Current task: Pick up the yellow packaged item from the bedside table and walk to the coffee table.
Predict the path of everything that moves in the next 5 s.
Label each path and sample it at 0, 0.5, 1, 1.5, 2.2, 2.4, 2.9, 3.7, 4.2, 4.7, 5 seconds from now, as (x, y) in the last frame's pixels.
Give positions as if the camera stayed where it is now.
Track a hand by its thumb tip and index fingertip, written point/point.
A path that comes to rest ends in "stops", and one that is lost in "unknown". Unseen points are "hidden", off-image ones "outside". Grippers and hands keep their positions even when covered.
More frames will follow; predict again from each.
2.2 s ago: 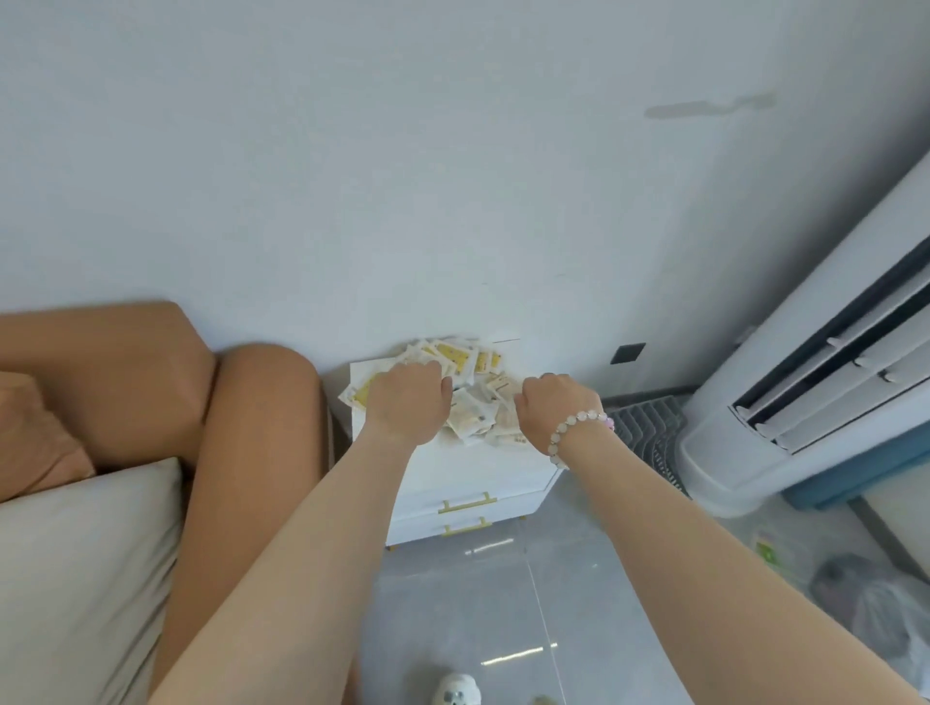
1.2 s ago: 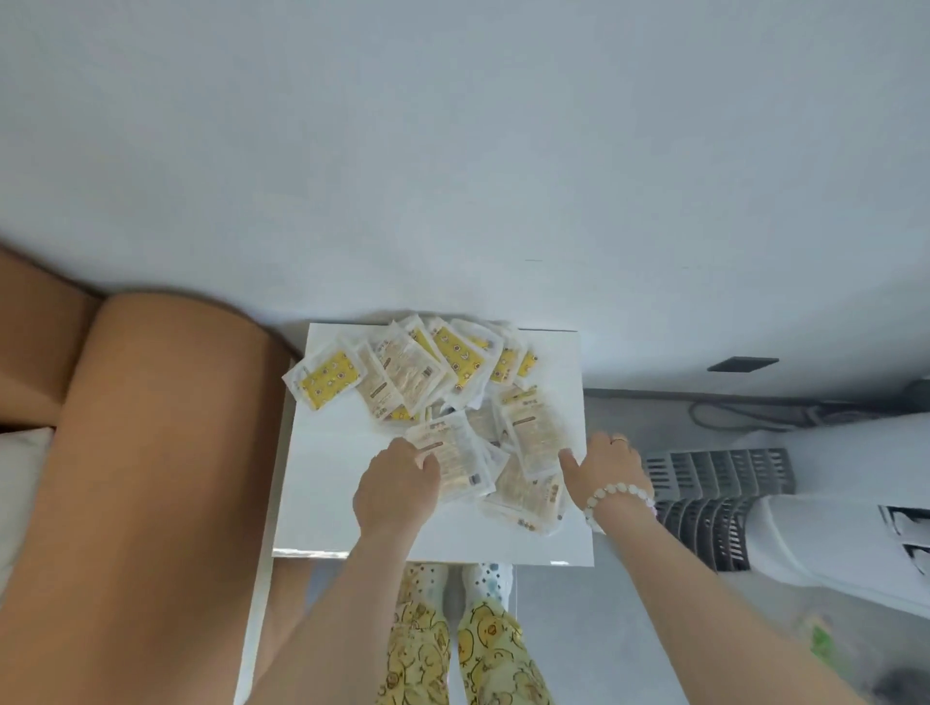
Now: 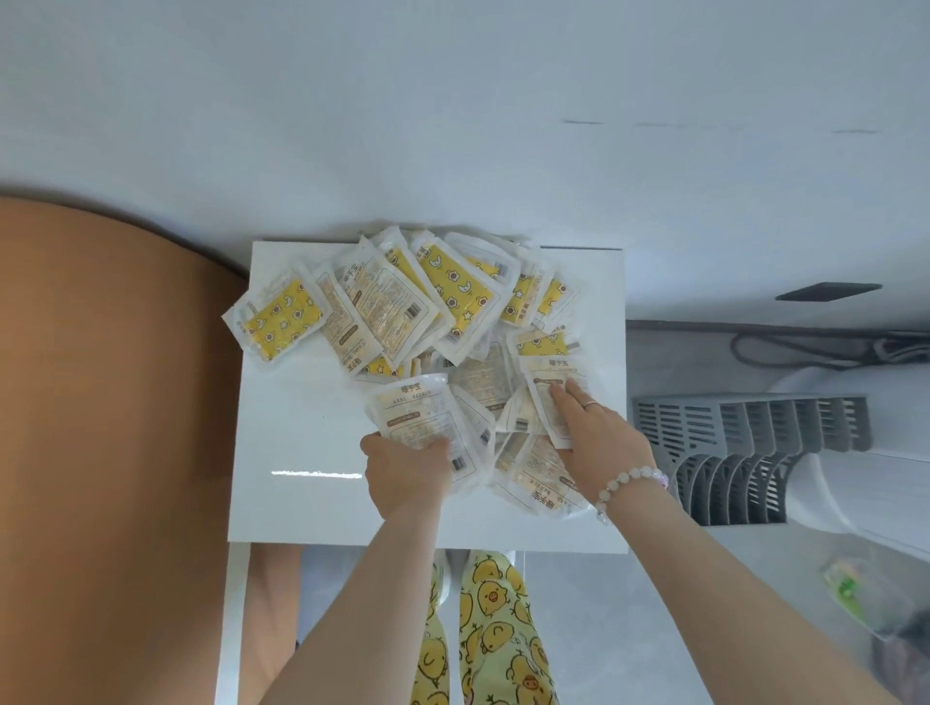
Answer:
stack of white and yellow packets: (424, 427) (445, 430) (844, 435) hidden hidden hidden hidden hidden hidden outside outside
bunch of yellow patterned packets: (557, 395) (629, 401) (892, 505) outside hidden hidden hidden hidden hidden outside outside
left hand: (439, 437)/(391, 444) (467, 444)/(419, 431) (887, 503)/(891, 438) unknown
right hand: (551, 431)/(550, 369) (646, 401)/(636, 410) outside unknown

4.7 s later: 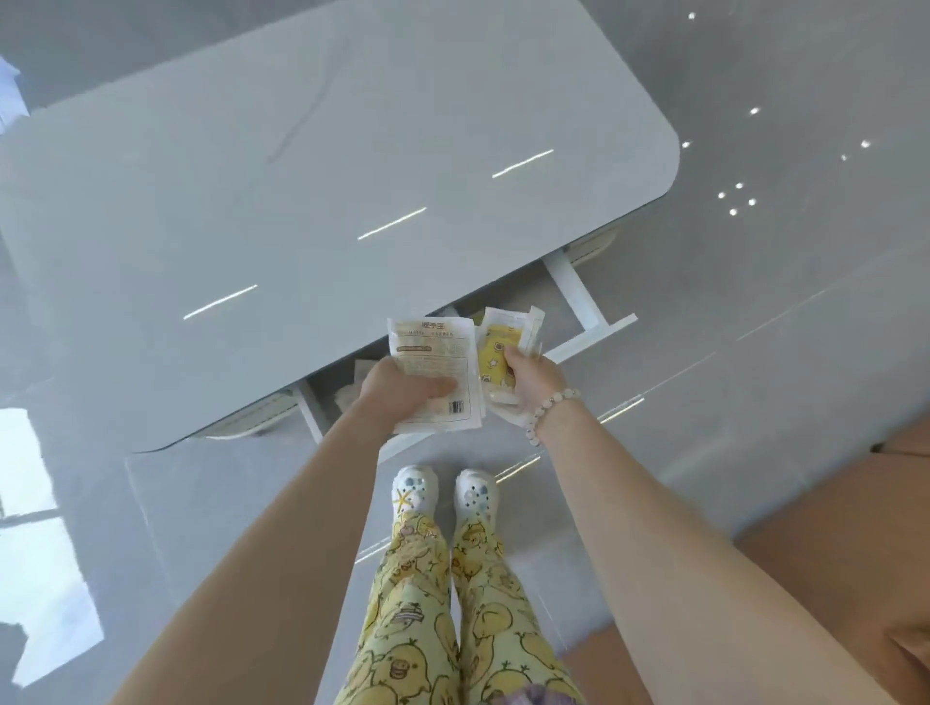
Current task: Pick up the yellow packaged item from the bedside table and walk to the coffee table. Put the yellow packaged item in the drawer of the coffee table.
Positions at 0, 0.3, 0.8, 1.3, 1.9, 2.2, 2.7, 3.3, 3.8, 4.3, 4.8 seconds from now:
stack of white and yellow packets: (436, 372) (439, 374) (419, 369) (416, 363) (412, 368) (412, 368) (412, 368) hidden hidden hidden hidden
bunch of yellow patterned packets: (506, 356) (484, 357) (451, 354) (452, 351) (457, 358) (457, 358) (457, 358) hidden hidden hidden hidden
left hand: (457, 385)/(443, 368) (457, 382)/(443, 378) (434, 369)/(412, 369) (420, 368)/(384, 365) (328, 213)/(318, 228) (87, 81)/(92, 125) outside unknown
right hand: (505, 347)/(497, 365) (480, 351)/(486, 366) (452, 346)/(460, 355) (455, 349)/(477, 339) (366, 170)/(381, 173) (180, 16)/(232, 46) outside unknown

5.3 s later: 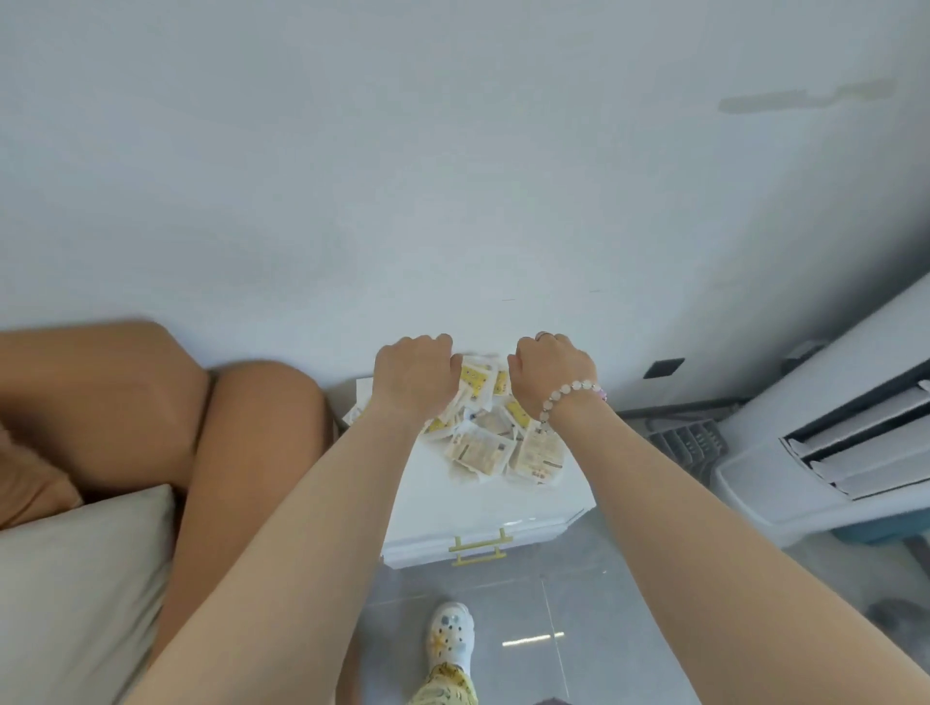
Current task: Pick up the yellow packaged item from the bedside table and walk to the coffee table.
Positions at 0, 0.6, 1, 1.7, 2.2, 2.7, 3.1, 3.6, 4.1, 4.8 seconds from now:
stack of white and yellow packets: (481, 451) (481, 451) (481, 451) (487, 453) (476, 455) (450, 455) (430, 455) (443, 413) (582, 387) outside
bunch of white and yellow packets: (539, 455) (539, 455) (538, 450) (544, 452) (554, 459) (550, 444) (548, 441) (550, 427) (684, 431) outside
left hand: (454, 345)/(437, 349) (456, 406)/(445, 409) (466, 446)/(456, 451) (498, 448)/(459, 449) (484, 450)/(453, 457) (457, 453)/(438, 454) (437, 451)/(422, 452) (456, 408)/(439, 408) (600, 394)/(584, 380) outside
right hand: (515, 343)/(524, 350) (541, 402)/(550, 414) (535, 437)/(564, 454) (529, 436)/(563, 463) (542, 442)/(565, 466) (536, 431)/(551, 454) (535, 427)/(553, 450) (539, 406)/(554, 430) (674, 404)/(685, 426) outside

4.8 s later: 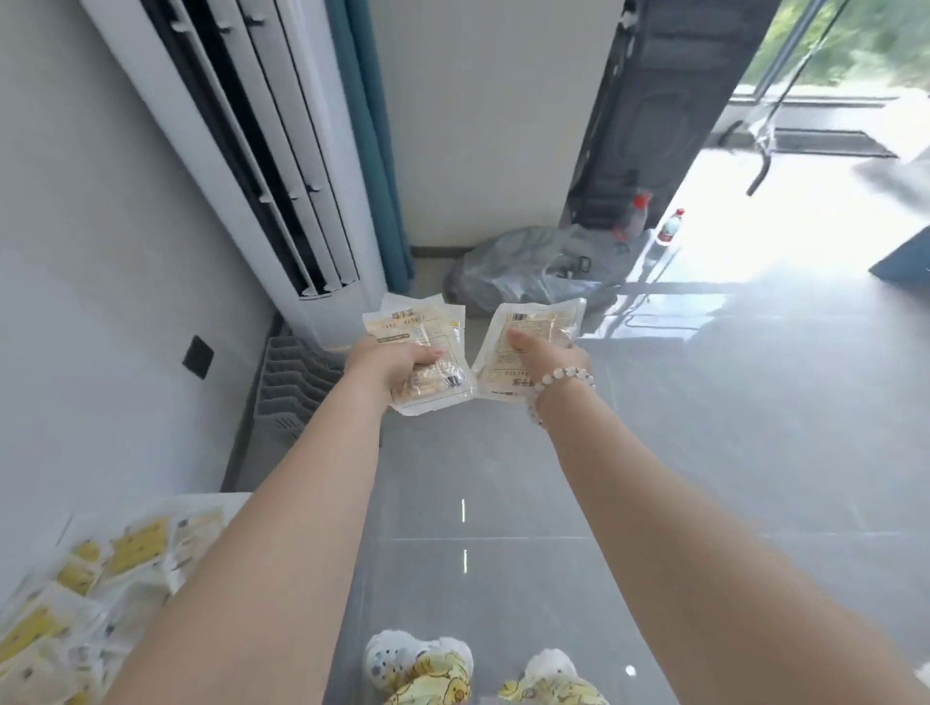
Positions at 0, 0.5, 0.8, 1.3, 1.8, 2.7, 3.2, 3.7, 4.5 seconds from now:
stack of white and yellow packets: (423, 355) (917, 428) outside outside outside hidden outside outside outside
bunch of white and yellow packets: (525, 347) outside outside outside outside hidden outside outside outside
left hand: (448, 358)/(426, 349) (895, 440)/(878, 414) outside outside outside unknown
right hand: (504, 332)/(524, 342) outside outside outside outside unknown

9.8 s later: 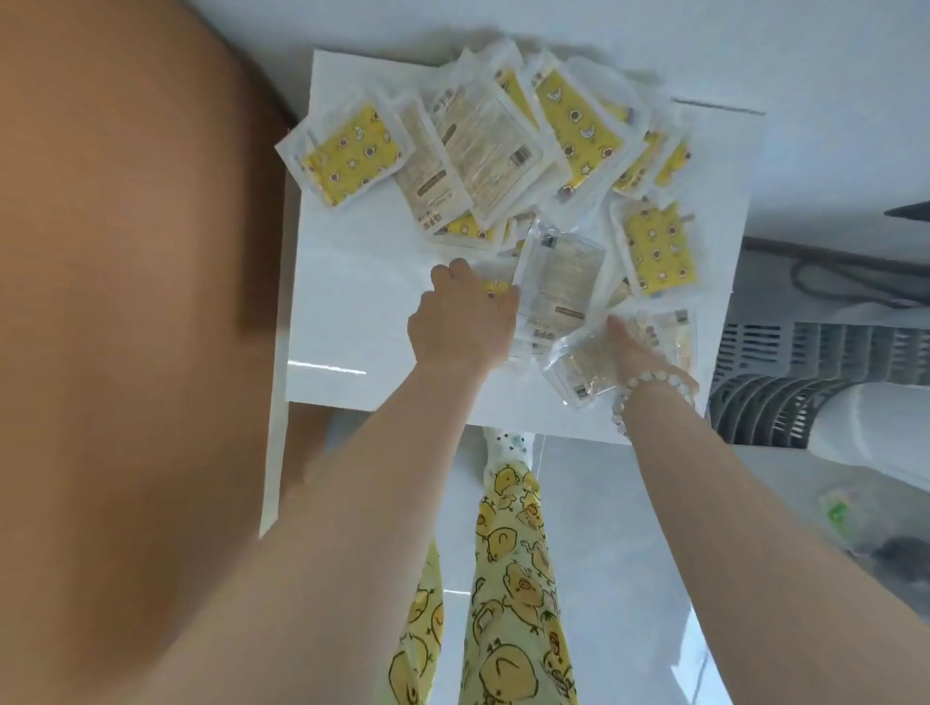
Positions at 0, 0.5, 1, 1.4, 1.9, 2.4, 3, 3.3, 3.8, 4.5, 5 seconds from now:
stack of clear printed packets: (558, 288) (555, 278) (537, 298) (522, 323) (549, 287) (620, 149) hidden hidden hidden outside outside
bunch of clear printed packets: hidden hidden (630, 381) (653, 395) (686, 377) (790, 303) hidden hidden outside outside outside
left hand: (511, 279)/(460, 272) (571, 297)/(485, 258) (541, 323)/(496, 295) (523, 347)/(492, 330) (550, 299)/(514, 262) (592, 164)/(541, 101) unknown

